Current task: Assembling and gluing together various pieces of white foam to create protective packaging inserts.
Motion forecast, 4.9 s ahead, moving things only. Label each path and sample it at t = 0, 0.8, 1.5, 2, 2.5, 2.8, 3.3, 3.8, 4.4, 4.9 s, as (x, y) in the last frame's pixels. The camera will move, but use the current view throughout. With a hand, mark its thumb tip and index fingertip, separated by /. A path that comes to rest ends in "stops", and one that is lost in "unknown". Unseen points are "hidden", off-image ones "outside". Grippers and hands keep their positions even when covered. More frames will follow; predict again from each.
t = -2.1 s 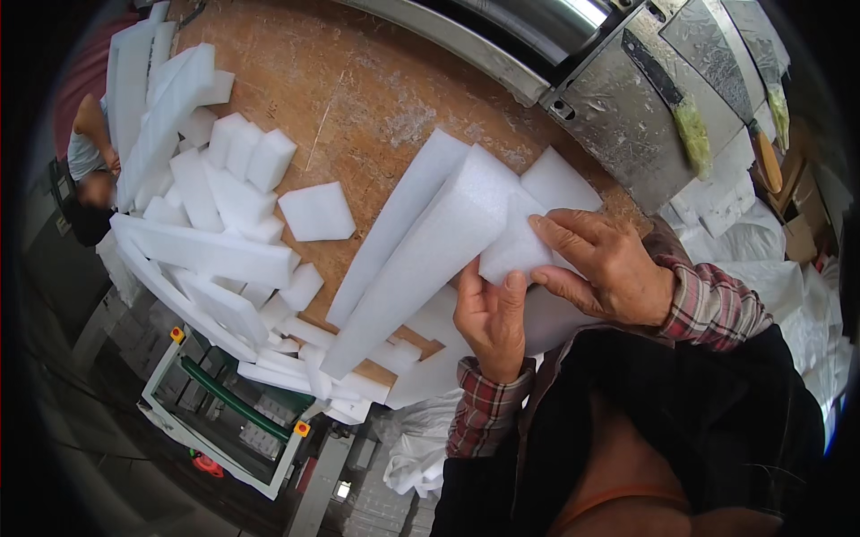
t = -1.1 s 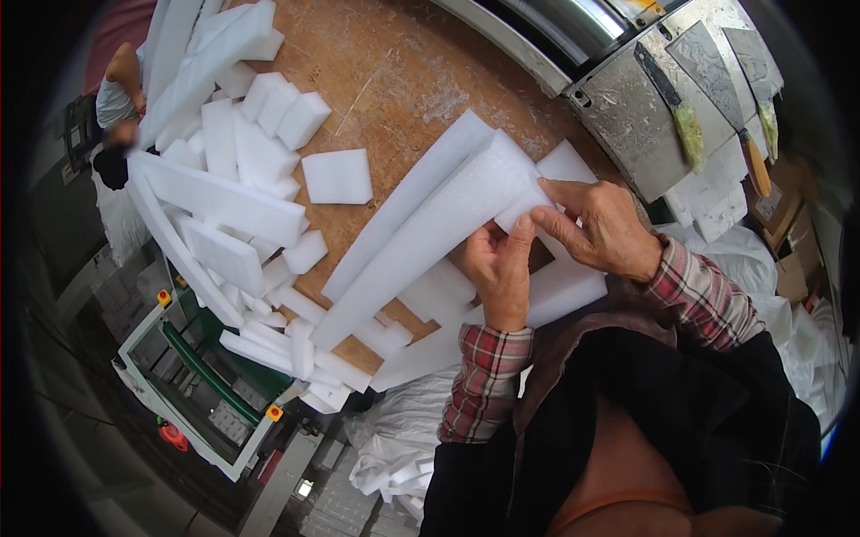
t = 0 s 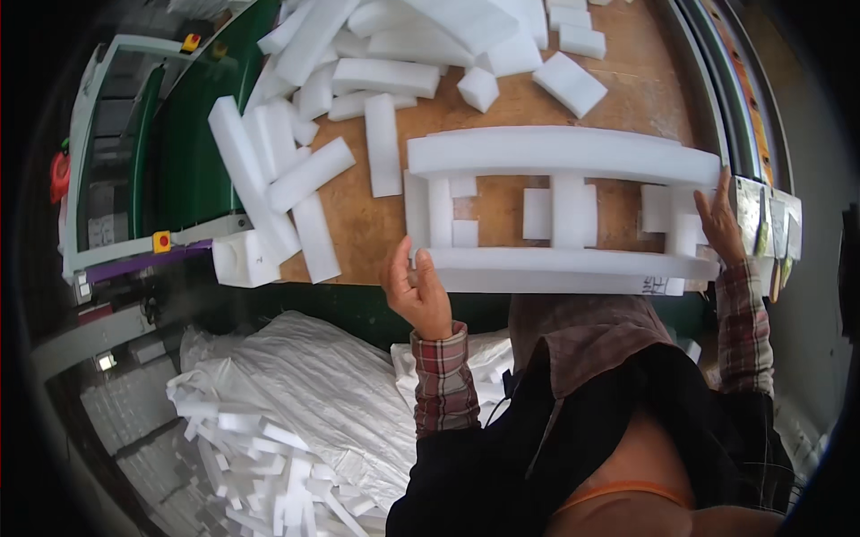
white rectangular foam block: (316, 93) (316, 93) (334, 80) (298, 109) (660, 66) (741, 77) (743, 86) (773, 117) (733, 101) (773, 124)
ladder-shaped white foam frame: (564, 209) (587, 219) stops
left hand: (424, 256)/(411, 243) (327, 151)/(305, 142) (338, 98)/(330, 100) (295, 115)/(272, 119) (630, 71)/(636, 25) (736, 94)/(728, 60) (728, 99)/(720, 85) (759, 124)/(758, 107) (718, 114)/(707, 94) (755, 127)/(758, 105)
right hand: (699, 196)/(722, 170) (749, 232)/(745, 225) (741, 259)/(739, 257) (749, 266)/(747, 260) (683, 128)/(686, 51) (739, 108)/(737, 84) (742, 110)/(740, 90) (768, 134)/(769, 118) (727, 122)/(726, 100) (780, 136)/(779, 127)

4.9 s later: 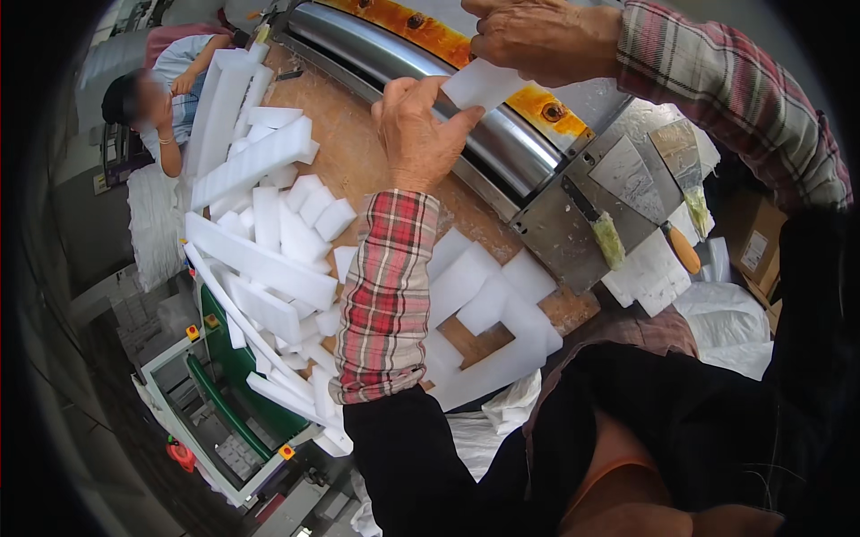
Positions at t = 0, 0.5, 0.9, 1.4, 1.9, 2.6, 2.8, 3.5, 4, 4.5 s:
white rectangular foam block: (484, 83) (488, 97) (413, 182) (472, 139) (441, 138) (340, 416) (355, 417) (377, 406) (380, 400) (374, 399)
left hand: (477, 117)/(452, 84) (478, 123)/(460, 104) (417, 203)/(393, 186) (475, 156)/(452, 135) (434, 186)/(407, 177) (382, 435)/(370, 436) (390, 421)/(387, 416) (401, 425)/(398, 416) (400, 429)/(401, 419) (400, 433)/(399, 418)
right hand: (520, 61)/(506, 54) (510, 78)/(507, 71) (433, 149)/(429, 152) (496, 113)/(496, 108) (524, 74)/(514, 34) (346, 424)/(335, 409) (360, 420)/(348, 414) (378, 405)/(372, 408) (381, 400)/(375, 404) (385, 404)/(381, 408)

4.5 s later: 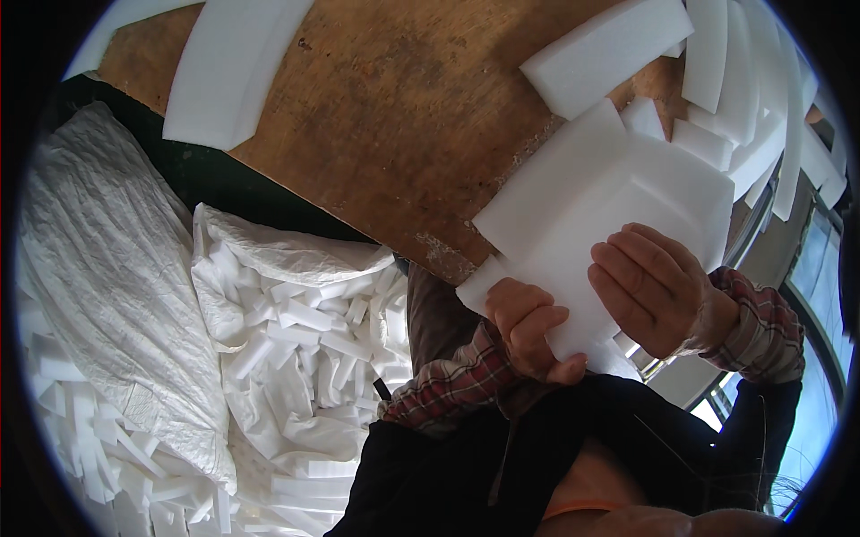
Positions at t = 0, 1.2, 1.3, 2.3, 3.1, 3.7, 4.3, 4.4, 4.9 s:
white rectangular foam block: (621, 244) (599, 263) (597, 262) (611, 242) (589, 259) (597, 234) (628, 250) stops
ladder-shaped white foam frame: (638, 275) (638, 275) (638, 275) (638, 275) (638, 275) (638, 275) (638, 275) (638, 275) (612, 284)
left hand: (582, 370)/(563, 315) (583, 346)/(580, 268) (584, 342)/(581, 265) (609, 311)/(593, 291) (570, 316)/(553, 281) (548, 298)/(558, 273) (560, 259)/(538, 250) (684, 212)/(612, 189) (679, 152)/(621, 134)
right hand: (601, 274)/(600, 270) (614, 245)/(608, 235) (611, 249)/(603, 237) (636, 207)/(645, 222) (607, 227)/(616, 240) (594, 256)/(586, 253) (706, 277)/(729, 225) (728, 272)/(736, 233) (684, 253)/(665, 257)

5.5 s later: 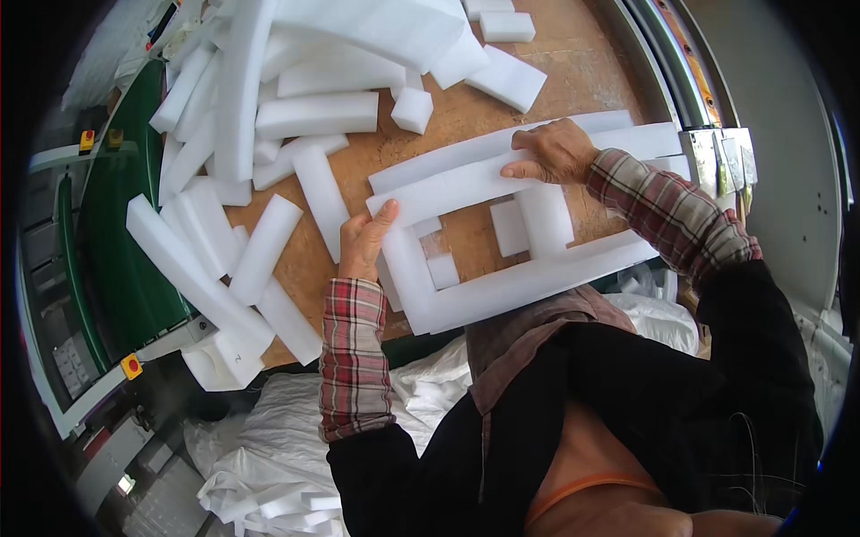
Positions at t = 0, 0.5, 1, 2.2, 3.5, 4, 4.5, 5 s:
ladder-shaped white foam frame: (537, 222) (544, 215) (543, 216) (571, 206) (530, 216) (534, 222) (535, 215) (527, 217)
left hand: (396, 203)/(391, 221) (382, 206)/(382, 213) (378, 211)/(376, 220) (633, 164)/(618, 174) (414, 296)/(411, 289) (417, 289)/(412, 283) (431, 281)/(420, 274) (419, 278)/(410, 273)
right hand: (509, 174)/(528, 149) (646, 138)/(646, 132) (647, 146)/(643, 143) (629, 166)/(636, 179) (668, 215)/(655, 213) (605, 229)/(619, 195) (552, 245)/(554, 236) (426, 233)/(390, 241)

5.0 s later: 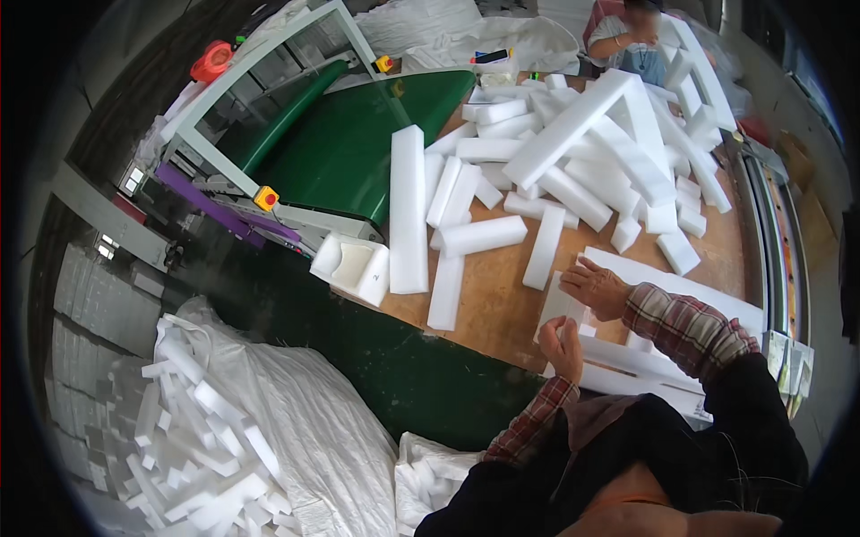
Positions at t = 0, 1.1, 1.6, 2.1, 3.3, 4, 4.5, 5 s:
white rectangular foam block: (575, 303) (590, 318) (575, 318) (582, 312) (587, 317) (585, 319) (579, 306) (579, 306)
left hand: (572, 324)/(565, 321) (547, 339)/(560, 327) (562, 341)/(577, 331) (572, 345)/(586, 338) (568, 336)/(578, 328) (577, 346)/(573, 332) (550, 299)/(550, 291) (591, 268)/(584, 280)
right hand: (593, 302)/(573, 289) (596, 319)/(583, 310) (582, 319)/(580, 317) (584, 326)/(581, 319) (588, 300)/(589, 298) (586, 325)/(586, 322) (592, 298)/(577, 272) (653, 289)/(667, 299)

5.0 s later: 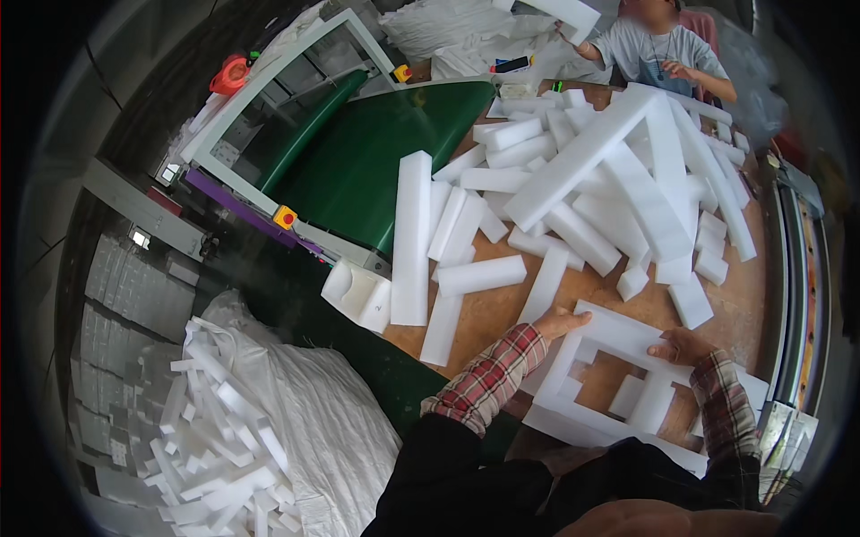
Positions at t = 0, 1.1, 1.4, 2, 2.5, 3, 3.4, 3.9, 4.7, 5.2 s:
left hand: (590, 319)/(584, 328) (586, 326)/(575, 339) (592, 316)/(579, 331) (593, 324)/(579, 330) (589, 310)/(572, 313) (588, 319)/(573, 330) (584, 317)/(567, 328) (565, 322)/(567, 335) (558, 341)/(556, 346) (537, 379)/(542, 363)
right hand: (652, 349)/(671, 355) (645, 352)/(669, 359) (660, 351)/(674, 354) (669, 356)/(681, 350) (742, 370)/(753, 370) (756, 390)/(756, 394) (755, 383)/(754, 393) (759, 419)/(748, 421) (736, 410)/(740, 412) (738, 471)/(741, 456)

